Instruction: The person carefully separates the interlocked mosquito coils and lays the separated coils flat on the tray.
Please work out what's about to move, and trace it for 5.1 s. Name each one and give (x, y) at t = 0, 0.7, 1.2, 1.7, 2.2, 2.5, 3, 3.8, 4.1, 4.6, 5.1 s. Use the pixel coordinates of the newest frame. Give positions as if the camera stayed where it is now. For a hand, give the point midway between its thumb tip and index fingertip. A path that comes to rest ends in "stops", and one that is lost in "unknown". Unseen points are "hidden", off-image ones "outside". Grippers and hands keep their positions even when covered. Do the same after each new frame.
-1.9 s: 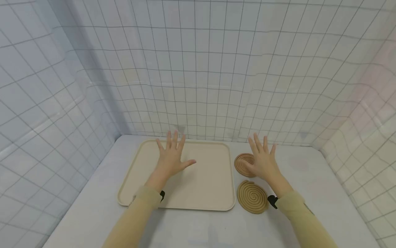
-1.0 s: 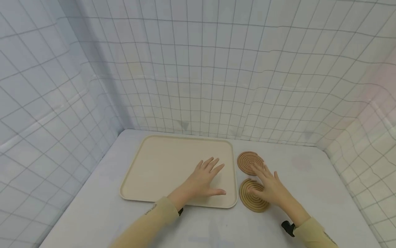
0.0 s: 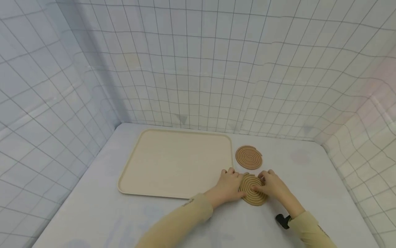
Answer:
tan spiral mosquito coil: (253, 189) (254, 191) (251, 188) (239, 175) (228, 169) (224, 170) (217, 165) (220, 175) (215, 171) (217, 180) (211, 173)
tan spiral mosquito coil: (253, 189) (254, 191) (251, 188) (239, 175) (228, 169) (224, 170) (217, 165) (220, 175) (215, 171) (217, 180) (211, 173)
left hand: (239, 184) (240, 188) (239, 180) (229, 168) (218, 162) (215, 163) (208, 161) (213, 172) (208, 168) (210, 176) (204, 168)
right hand: (248, 183) (249, 184) (245, 178) (236, 168) (226, 168) (230, 165) (223, 173) (222, 169) (220, 171) (217, 171) (215, 171)

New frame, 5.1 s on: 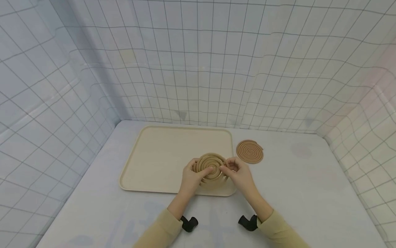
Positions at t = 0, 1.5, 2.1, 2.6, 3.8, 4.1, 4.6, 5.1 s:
tan spiral mosquito coil: (211, 169) (211, 171) (211, 184) (211, 184) (211, 185) (209, 181) (207, 175) (209, 169)
tan spiral mosquito coil: (211, 169) (211, 171) (211, 186) (211, 185) (211, 187) (208, 182) (206, 177) (203, 172)
left hand: (204, 164) (201, 165) (204, 170) (203, 169) (202, 173) (196, 168) (191, 167) (189, 170)
right hand: (215, 166) (212, 171) (210, 180) (209, 175) (208, 177) (209, 174) (211, 173) (212, 171)

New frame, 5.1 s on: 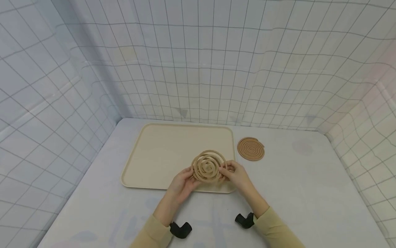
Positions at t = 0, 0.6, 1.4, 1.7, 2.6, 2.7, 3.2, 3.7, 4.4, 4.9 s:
tan spiral mosquito coil: (210, 166) (215, 165) (219, 168) (220, 171) (218, 172) (218, 172) (214, 172) stops
tan spiral mosquito coil: (204, 169) (195, 171) (187, 173) stops
left hand: (190, 167) (181, 170) (168, 171) (167, 172) (168, 171) (168, 171) (166, 169) (190, 156) (238, 158) (240, 155)
right hand: (213, 168) (216, 168) (221, 170) (222, 171) (221, 175) (221, 176) (223, 174) (239, 154) (251, 146) (253, 146)

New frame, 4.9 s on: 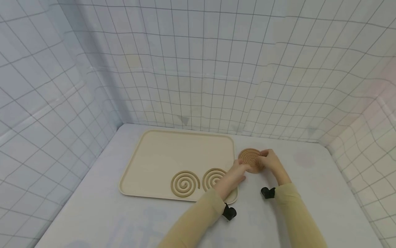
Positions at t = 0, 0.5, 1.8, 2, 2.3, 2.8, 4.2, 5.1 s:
reddish-brown double mosquito coil: (251, 160) (254, 160) (220, 160) (218, 161) (217, 163) (217, 166) (212, 173) (211, 173)
left hand: (241, 164) (237, 160) (210, 155) (208, 155) (208, 158) (209, 162) (206, 167) (202, 166)
right hand: (254, 155) (259, 153) (219, 165) (216, 166) (220, 164) (223, 167) (216, 174) (214, 173)

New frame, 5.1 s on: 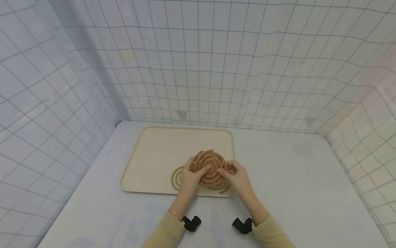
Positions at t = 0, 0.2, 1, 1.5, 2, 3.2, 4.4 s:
reddish-brown double mosquito coil: (210, 167) (211, 169) (211, 170) (212, 175) (213, 182) (212, 194) (210, 182)
left hand: (201, 161) (204, 163) (202, 163) (207, 168) (208, 172) (207, 179) (197, 168)
right hand: (213, 168) (213, 169) (212, 168) (211, 171) (213, 176) (206, 186) (213, 179)

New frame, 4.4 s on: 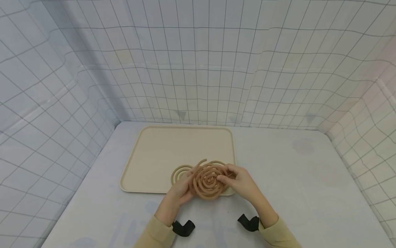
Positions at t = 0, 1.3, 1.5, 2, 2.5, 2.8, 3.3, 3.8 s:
reddish-brown double mosquito coil: (209, 181) (205, 188) (205, 189) (206, 193) (205, 189) (206, 189) (206, 194) (206, 196)
left hand: (196, 168) (198, 172) (198, 173) (198, 178) (195, 174) (195, 176) (201, 177) (201, 183)
right hand: (212, 178) (208, 184) (207, 184) (210, 186) (208, 185) (210, 184) (207, 187) (206, 190)

